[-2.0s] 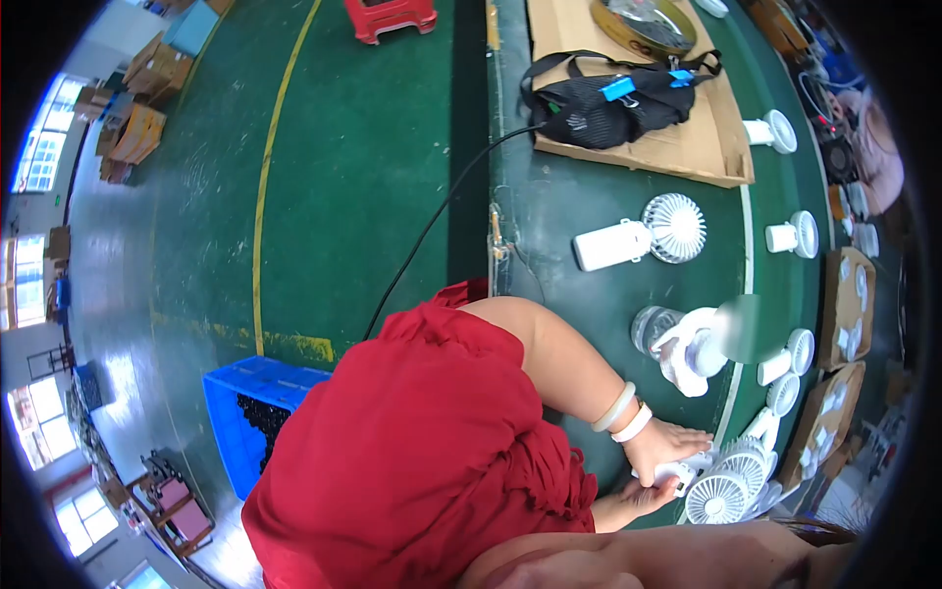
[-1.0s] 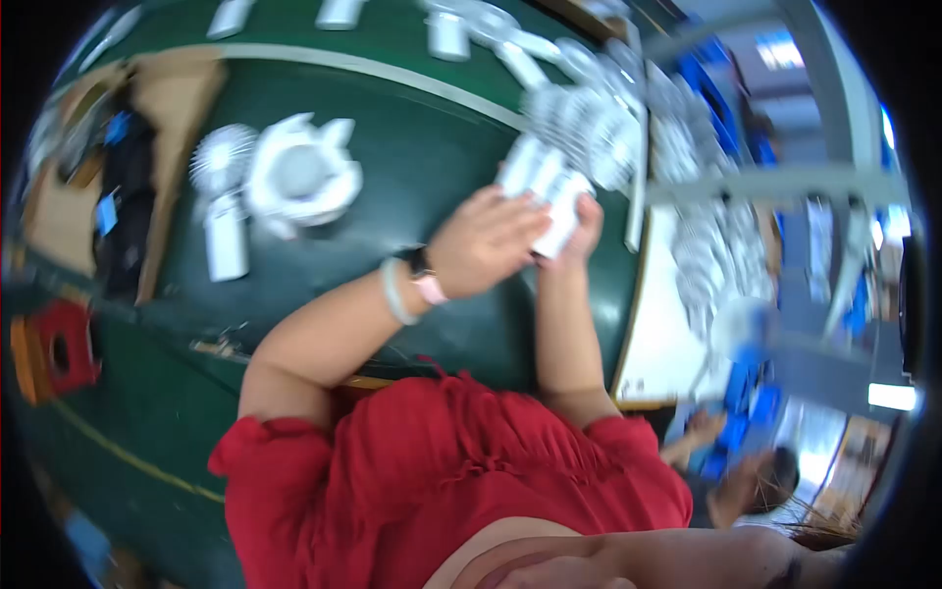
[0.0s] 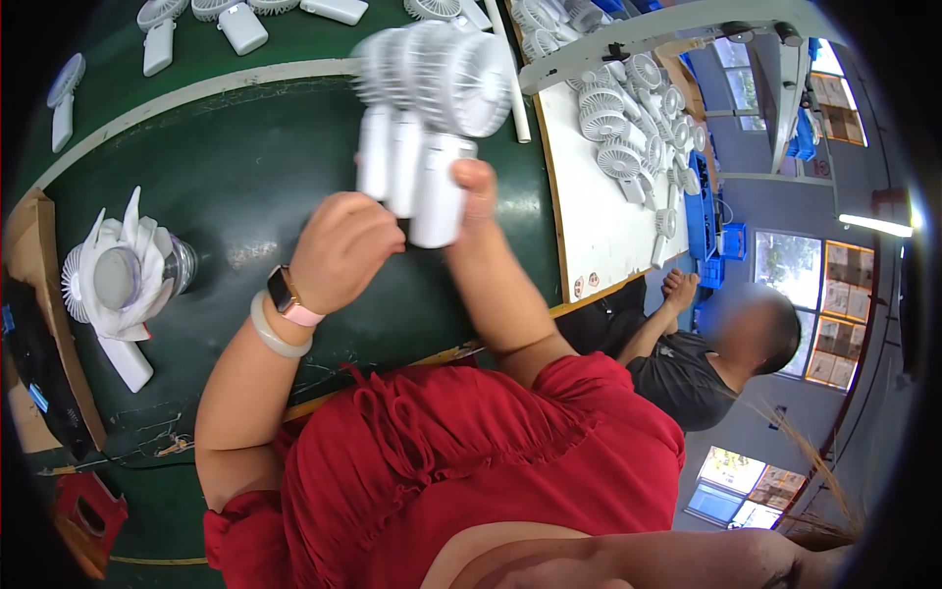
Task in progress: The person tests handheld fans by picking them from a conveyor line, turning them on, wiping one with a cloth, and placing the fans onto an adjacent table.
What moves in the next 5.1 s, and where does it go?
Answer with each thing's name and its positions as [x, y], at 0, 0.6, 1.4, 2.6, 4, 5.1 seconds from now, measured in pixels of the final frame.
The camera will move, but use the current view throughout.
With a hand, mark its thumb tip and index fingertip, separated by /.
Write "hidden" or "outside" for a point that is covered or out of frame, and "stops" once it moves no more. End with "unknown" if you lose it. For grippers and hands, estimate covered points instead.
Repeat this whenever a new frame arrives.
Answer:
bunch of three white fans: [427, 125] [588, 166] stops
white handheld fan: [230, 15] [230, 15] [234, 5] [313, 110] [300, 111] [263, 93]
white handheld fan: [449, 9] [449, 9] [450, 13] [467, 122] stops
white handheld fan: hidden hidden hidden [468, 196] [467, 213] [459, 179]
left hand: [391, 243]/[393, 233] [354, 59]/[350, 41] [249, 29]/[207, 28] [269, 163]/[312, 133] [262, 163]/[304, 128] [239, 147]/[283, 114]
right hand: [467, 163]/[402, 122] [579, 210]/[609, 184] [456, 48]/[474, 24] [725, 440]/[760, 408] [410, 210]/[426, 159] [389, 52]/[402, 10]

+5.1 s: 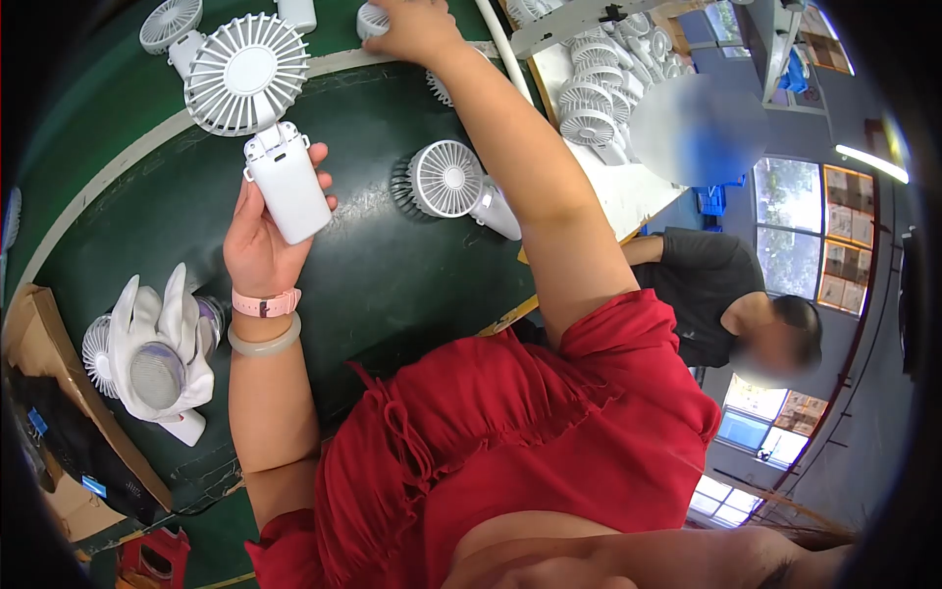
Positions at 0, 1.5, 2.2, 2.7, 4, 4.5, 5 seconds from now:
white handheld fan: [262, 121] [247, 147] [245, 149] [217, 142] [207, 173] stops
white handheld fan: [377, 22] [401, 59] [345, 81] [352, 78] [329, 91] [326, 96] [273, 116]
left hand: [245, 182]/[283, 134] [290, 175]/[269, 141] [298, 175]/[261, 144] [314, 180]/[262, 150] [322, 193]/[288, 139] [321, 196]/[289, 138] [316, 218]/[286, 141]
right hand: [376, 41]/outside [395, 112]/[376, 58] [385, 106]/[322, 96] [395, 87]/[327, 90] [340, 133]/[339, 95] [334, 142]/[336, 96] [384, 213]/[386, 150]

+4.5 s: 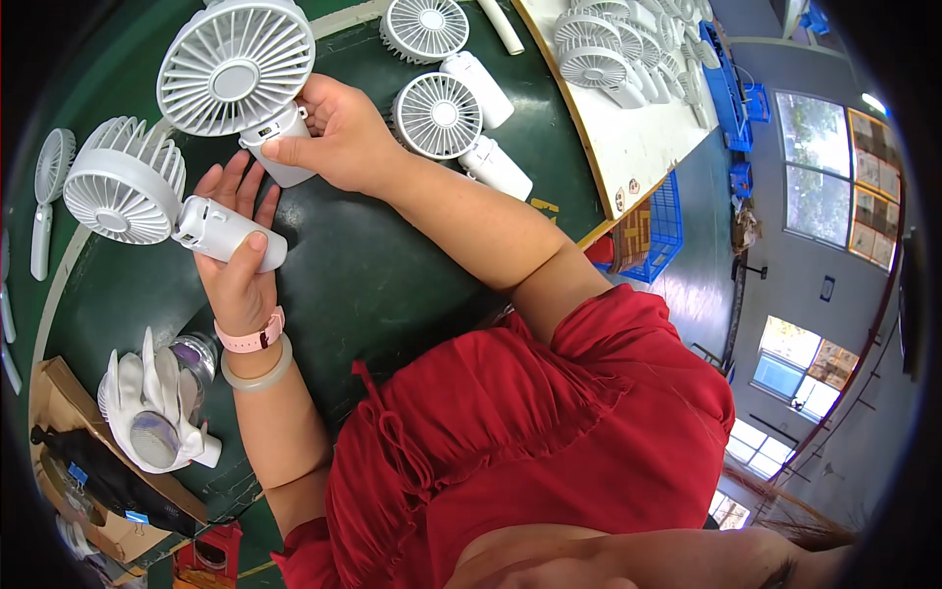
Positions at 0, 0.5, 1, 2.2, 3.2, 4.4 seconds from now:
white handheld fan: [169, 206] [164, 203] [167, 204] [172, 213] [647, 133] [593, 42]
white handheld fan: [445, 53] [445, 53] [445, 53] [445, 53] [446, 51] [290, 76]
white handheld fan: [459, 134] [459, 134] [416, 106] [321, 81] [681, 145] [604, 73]
white handheld fan: [253, 100] [200, 143] [203, 147] [208, 152] [713, 158] [642, 60]
left hand: [257, 229]/[219, 164] [255, 256]/[217, 167] [255, 260]/[221, 166] [245, 269]/[225, 165] [509, 153]/[521, 107] [391, 120]/[333, 74]
right hand: [266, 155]/[259, 100] [336, 225]/[312, 158] [458, 155]/[424, 124] [328, 137]/[319, 89] [666, 151]/[654, 129] [695, 61]/[704, 61]

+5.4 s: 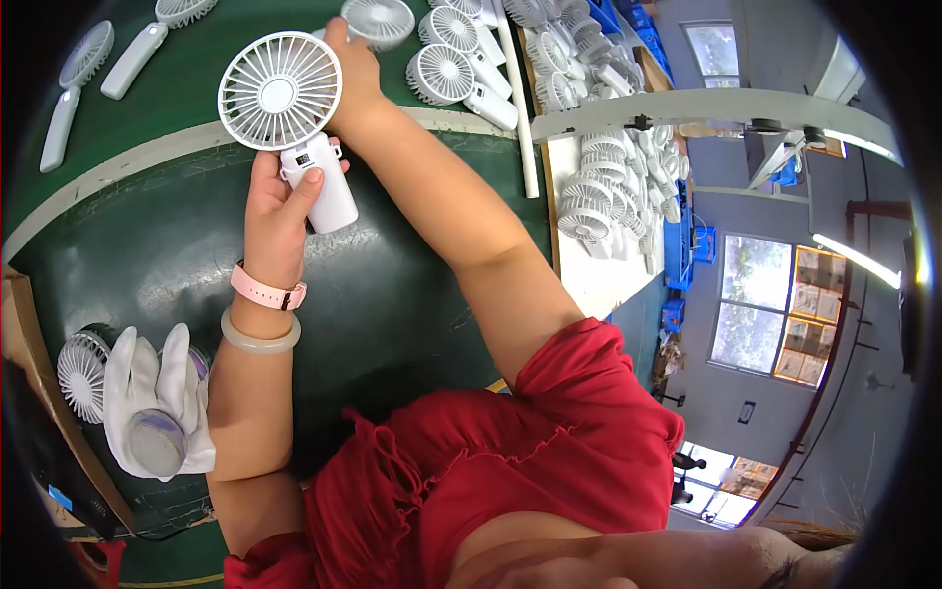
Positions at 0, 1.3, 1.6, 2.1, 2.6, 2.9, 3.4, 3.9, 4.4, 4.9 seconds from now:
white handheld fan: [294, 130] [329, 128] [298, 147] [308, 146] [323, 153] [318, 154] [284, 149] stops
white handheld fan: [364, 29] [414, 104] [408, 117] [409, 119] [380, 122] [384, 124] [330, 121] stops
white handheld fan: [462, 85] [462, 85] [462, 85] [462, 85] [462, 85] [462, 85] [457, 88] [437, 116] [403, 119] [407, 117]
left hand: [319, 164]/[309, 128] [357, 196]/[327, 143] [350, 202]/[336, 175] [350, 208]/[337, 158] [367, 212]/[347, 138] [363, 221]/[336, 141] [329, 214]/[324, 140] [314, 212]/[323, 138] [325, 216]/[328, 138] [327, 211]/[320, 137]
right hand: [294, 79]/[298, 52] [432, 128]/[395, 115] [396, 149]/[395, 118] [393, 155]/[397, 115] [372, 175]/[374, 131] [370, 188]/[378, 135] [480, 121]/[472, 98] [465, 141]/[423, 117] [402, 161]/[397, 122] [402, 156]/[401, 123]

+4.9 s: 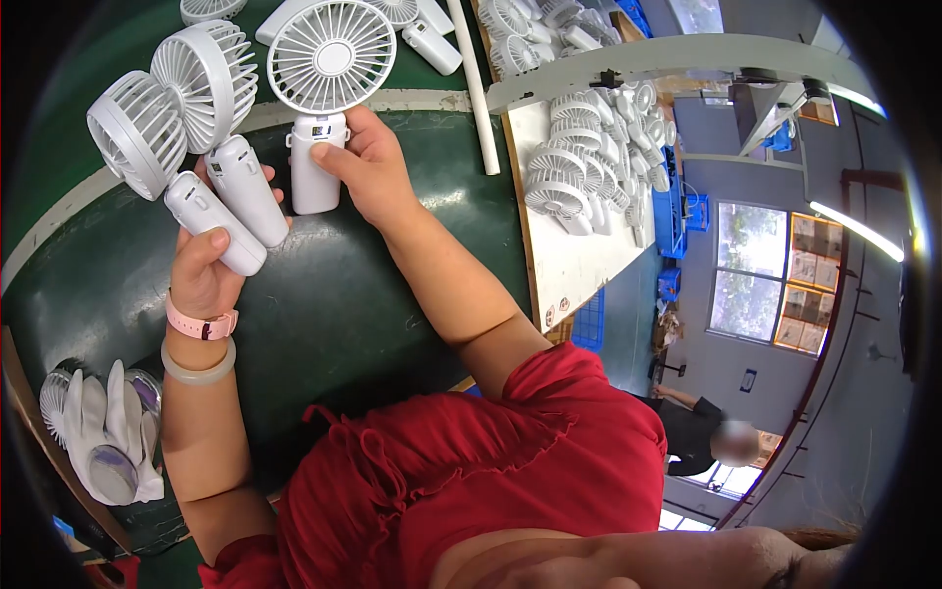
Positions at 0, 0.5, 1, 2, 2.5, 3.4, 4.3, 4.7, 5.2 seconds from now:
white handheld fan: [168, 174] [166, 174] [179, 176] [364, 148] [592, 172] [569, 165] stops
white handheld fan: [221, 128] [220, 130] [234, 133] [426, 164] [618, 191] [568, 182] stops
white handheld fan: [325, 105] [323, 100] [313, 104] [503, 212] [648, 224] [563, 208] stops
white handheld fan: hidden hidden hidden hidden hidden hidden [183, 170] [200, 166] [211, 169]
white handheld fan: hidden hidden hidden hidden hidden hidden [321, 29] [303, 40] [323, 64]
left hand: [222, 231]/[227, 146] [231, 226]/[223, 145] [251, 233]/[238, 141] outside outside outside [206, 206]/[227, 150] [233, 241]/[237, 158] [187, 211]/[250, 156]
right hand: [314, 149]/[312, 113] [311, 151]/[318, 104] [303, 148]/[302, 104] [564, 258]/[475, 230] [674, 253]/[646, 200] [516, 154]/[514, 122] [259, 190]/[234, 179] [309, 52]/[328, 27] [335, 67]/[347, 50]

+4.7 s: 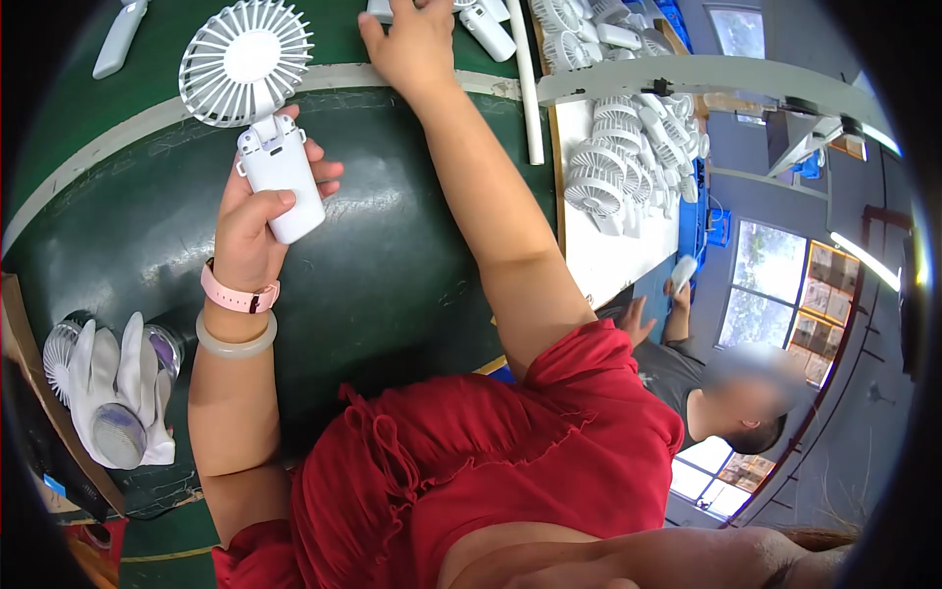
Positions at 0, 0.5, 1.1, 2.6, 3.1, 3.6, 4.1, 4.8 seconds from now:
white handheld fan: [261, 115] [275, 118] [150, 508] [123, 424] [186, 335] stops
white handheld fan: [380, 7] [396, 33] [374, 122] stops
white handheld fan: [68, 368] [68, 368] [68, 368] [68, 368] [93, 367] [69, 399] [75, 382] [151, 555]
clear bottle with white cloth: [125, 395] [125, 395] [106, 396] [233, 358] [341, 348] [240, 448] [219, 460] [112, 467]
left hand: [292, 192]/[299, 113] [248, 154]/[315, 112] outside/[150, 407] [173, 466]/[116, 410] [152, 405]/[111, 407] [166, 510]/[122, 459] [160, 516]/[107, 481] outside/[179, 582]
right hand: [377, 21]/[398, 0] [402, 39]/[414, 25] [161, 377]/[130, 350] [229, 347]/[195, 354] [341, 362]/[324, 263] [276, 445]/[224, 395] [192, 472]/[173, 466] [176, 472]/[124, 432]

